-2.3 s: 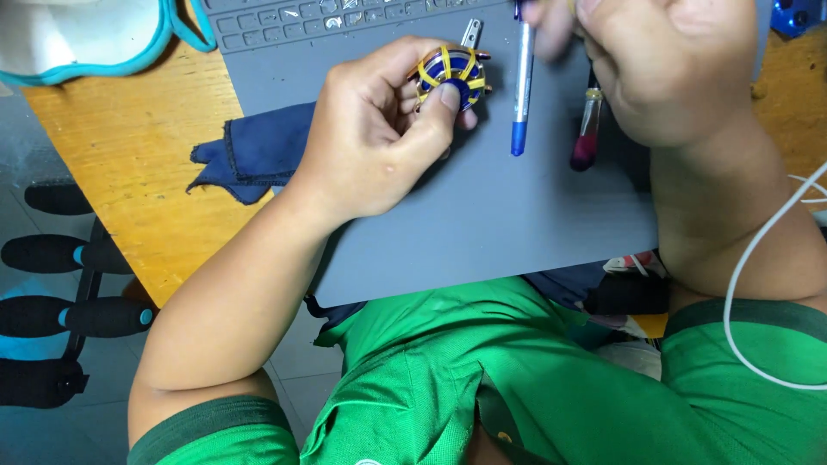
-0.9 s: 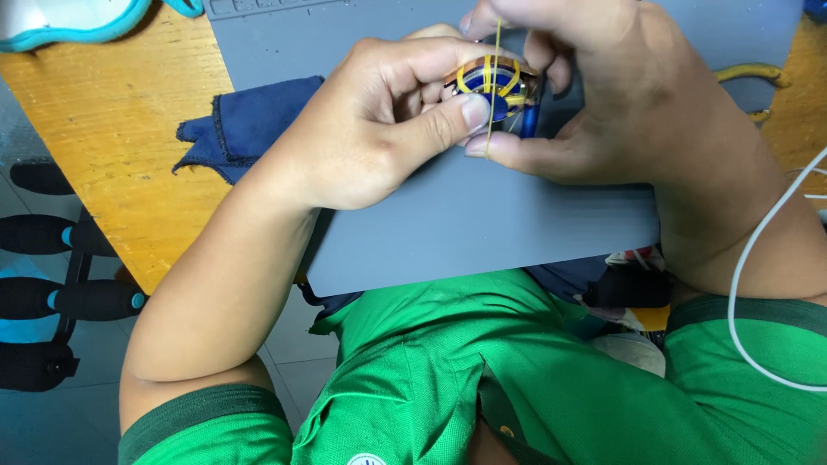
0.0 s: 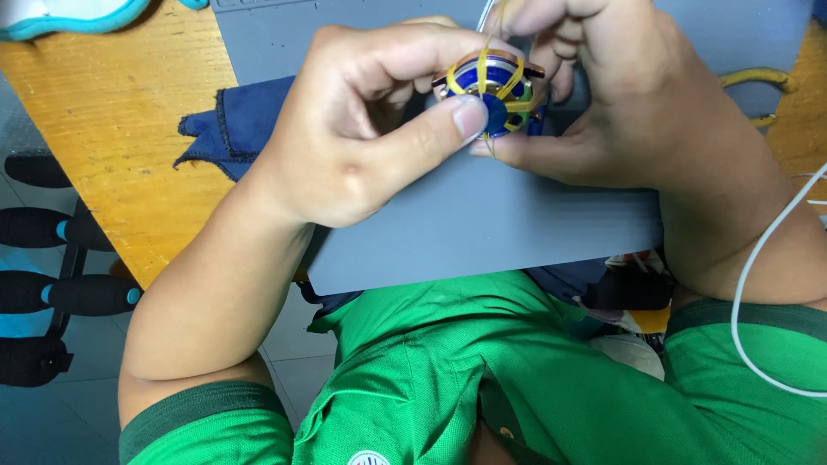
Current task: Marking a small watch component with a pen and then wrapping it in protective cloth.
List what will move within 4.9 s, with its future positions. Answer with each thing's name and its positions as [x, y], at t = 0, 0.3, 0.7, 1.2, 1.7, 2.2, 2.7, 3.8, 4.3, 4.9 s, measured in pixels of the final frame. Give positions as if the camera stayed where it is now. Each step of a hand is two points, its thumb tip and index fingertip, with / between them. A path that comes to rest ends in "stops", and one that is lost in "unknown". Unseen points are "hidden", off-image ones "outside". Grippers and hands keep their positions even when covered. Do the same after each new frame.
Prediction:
watch case with blue cover and yellow bands: [491, 90] [416, 51] [425, 12] [439, 33] [495, 129] [505, 137] [485, 72] [466, 48] [497, 124] [513, 114]
thin yellow rubber band: [486, 84] [444, 116] [456, 101] [467, 96] [555, 73] [508, 113] [491, 85] [470, 105] [550, 112] [535, 81]
left hand: [486, 106]/[514, 67] [384, 73]/[429, 17] [390, 2]/[385, 45] [409, 30]/[423, 54] [495, 147]/[524, 117] [496, 153]/[502, 142] [482, 98]/[500, 41] [456, 65]/[486, 36] [474, 142]/[519, 93] [491, 124]/[527, 66]
right hand: [480, 149]/[526, 35] [494, 109]/[519, 77] [491, 164]/[495, 162] [555, 99]/[541, 141] [588, 44]/[588, 94] [543, 63]/[515, 95] [521, 115]/[504, 107] [493, 112]/[488, 117] [579, 79]/[582, 100] [664, 54]/[549, 72]

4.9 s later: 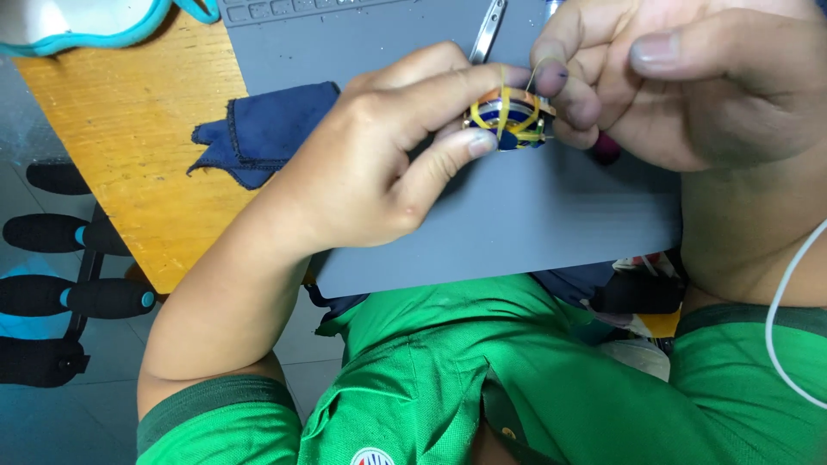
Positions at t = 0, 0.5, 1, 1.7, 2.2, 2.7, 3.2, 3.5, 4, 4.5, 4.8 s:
watch case with blue cover and yellow bands: [508, 118] [485, 81] [466, 57] [460, 56] [443, 94] [462, 138] [453, 96] [453, 167] [459, 109] [474, 116] [476, 58]
thin yellow rubber band: [530, 85] [487, 70] [472, 80] [471, 136] [504, 86] [500, 174] [502, 65] [499, 100] [505, 84] [544, 62] [542, 31]
left hand: [486, 128]/[521, 71] [483, 102]/[499, 52] [461, 74]/[478, 27] [428, 69]/[488, 35] [409, 100]/[481, 85] [445, 138]/[486, 135] [426, 102]/[488, 95] [422, 171]/[488, 167] [452, 118]/[487, 103] [459, 127]/[489, 113] [478, 79]/[492, 46]
right hand: [654, 57]/[544, 76] [580, 144]/[599, 12] [522, 177]/[564, 134] [491, 195]/[486, 197] [542, 107]/[547, 97] [488, 260]/[555, 233] [457, 207]/[470, 189] [529, 171]/[567, 162] [722, 100]/[511, 67] [701, 96]/[509, 54] [623, 58]/[513, 10]

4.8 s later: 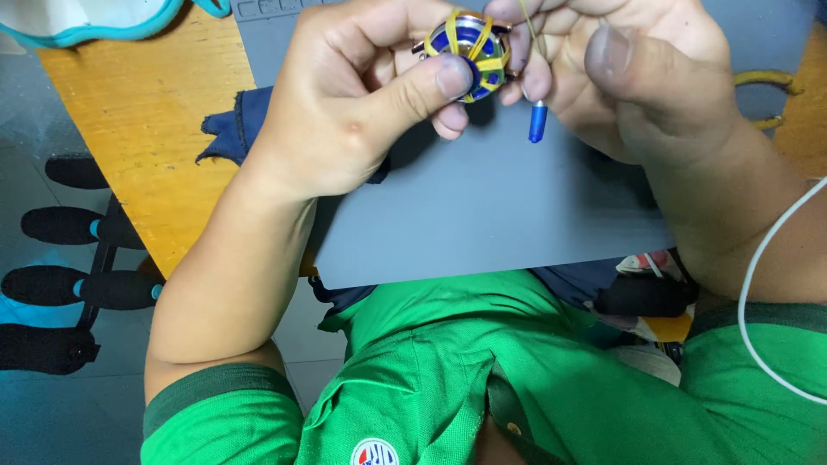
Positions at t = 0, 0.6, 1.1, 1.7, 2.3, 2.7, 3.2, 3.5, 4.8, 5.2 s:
watch case with blue cover and yellow bands: [465, 57] [470, 62] [468, 27] [466, 22] [472, 59] [471, 63] [478, 97] [491, 162] [493, 170] [477, 156]
thin yellow rubber band: [530, 32] [508, 38] [510, 66] [512, 66] [514, 57] [528, 72] [506, 98] [519, 140] [536, 140] [517, 96]
left hand: [466, 76]/[481, 46] [464, 79]/[464, 14] [464, 58]/[440, 8] [460, 47]/[438, 6] [476, 85]/[449, 47] [480, 67]/[469, 60] [481, 111]/[477, 95] [494, 176]/[487, 136] [489, 178]/[513, 134] [456, 155]/[508, 114]
right hand: [603, 57]/[504, 14] [655, 30]/[481, 10] [811, 60]/outside [809, 36]/outside [788, 59]/[502, 0] [816, 69]/[510, 44] [584, 73]/[541, 63] [569, 33]/[577, 97] [586, 95]/[591, 137] [632, 200]/[612, 87]

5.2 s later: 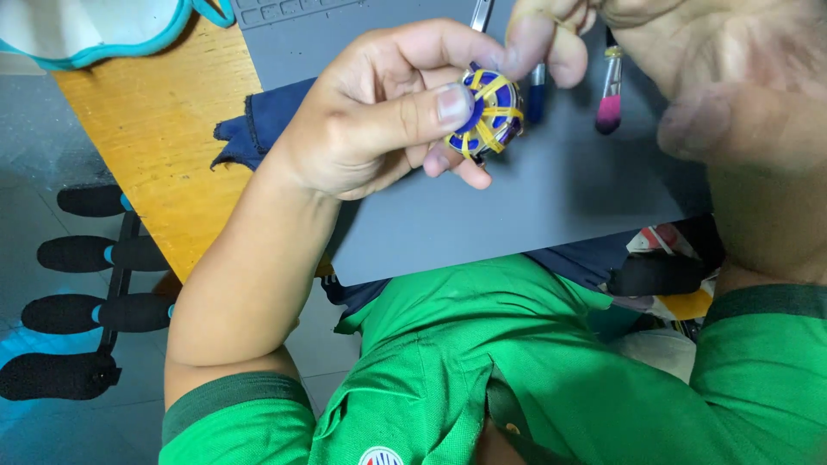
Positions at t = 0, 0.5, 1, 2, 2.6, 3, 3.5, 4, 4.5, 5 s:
watch case with blue cover and yellow bands: [483, 112] [488, 85] [472, 57] [486, 37] [490, 38] [462, 22] [448, 19] [470, 39] [477, 41] [477, 43]
thin yellow rubber band: [517, 52] [507, 31] [489, 46] [527, 20] [518, 32] hidden hidden hidden hidden hidden
left hand: [463, 110]/[509, 69] [463, 81]/[511, 38] [459, 53]/[490, 9] [497, 93]/[478, 9] [501, 95]/outside [481, 68]/outside [475, 64]/outside [490, 84]/[419, 17] [491, 79]/[432, 19] [482, 76]/[437, 29]
right hand: [640, 139]/[609, 33] [538, 187]/outside [494, 106]/outside [537, 53]/outside [543, 69]/[646, 5] [522, 102]/[584, 20] [530, 72]/[564, 7] [502, 58]/[522, 51] [492, 58]/[538, 20] [487, 57]/[505, 29]

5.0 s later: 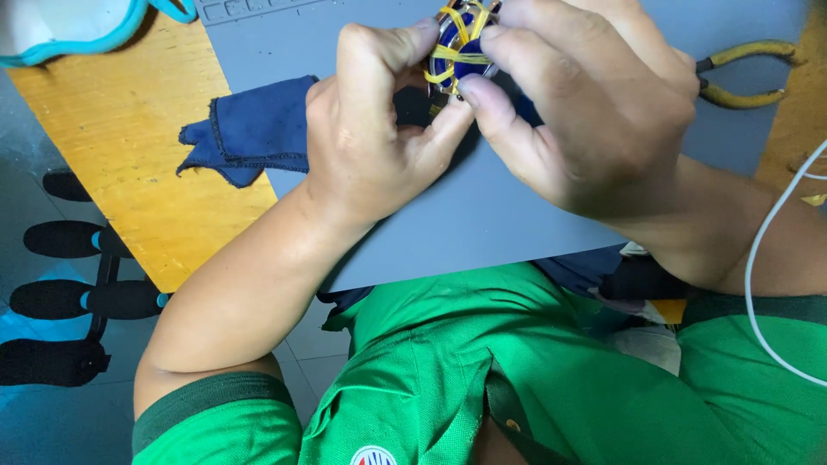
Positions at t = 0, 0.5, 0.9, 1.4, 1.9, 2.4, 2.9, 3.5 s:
watch case with blue cover and yellow bands: [463, 49] [463, 51] [461, 47] [473, 15] [474, 11] [475, 14] [468, 18] [463, 4]
left hand: [470, 84]/[418, 31] [480, 94]/[418, 39] [481, 96]/[411, 27] [448, 58]/[422, 0] [452, 60]/outside [457, 64]/outside [458, 64]/outside [443, 51]/outside
right hand: [472, 67]/[494, 37] [484, 90]/[493, 38] [482, 104]/[500, 35] [503, 31]/[512, 2] [498, 19]/outside [501, 19]/outside [504, 20]/[501, 9] [508, 16]/outside

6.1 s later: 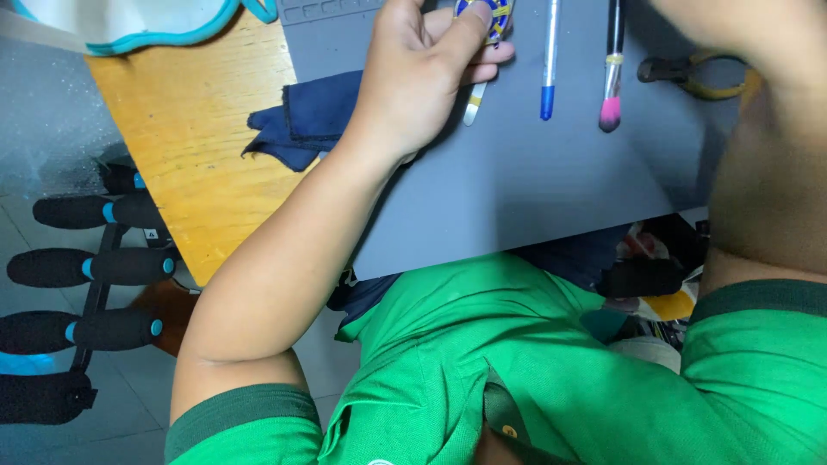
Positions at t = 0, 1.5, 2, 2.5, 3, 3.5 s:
watch case with blue cover and yellow bands: [486, 15] outside [506, 31] [525, 57] [505, 90] [495, 115]
pink-tipped brush with black handle: [614, 54] hidden outside [578, 25] [618, 65] [618, 65]
navy blue cloth: [305, 116] [305, 116] [305, 116] [305, 116] [348, 121] hidden
left hand: [486, 8]/outside [509, 20]/outside [509, 56]/outside [540, 86]/[511, 34] [342, 169]/[323, 118] unknown

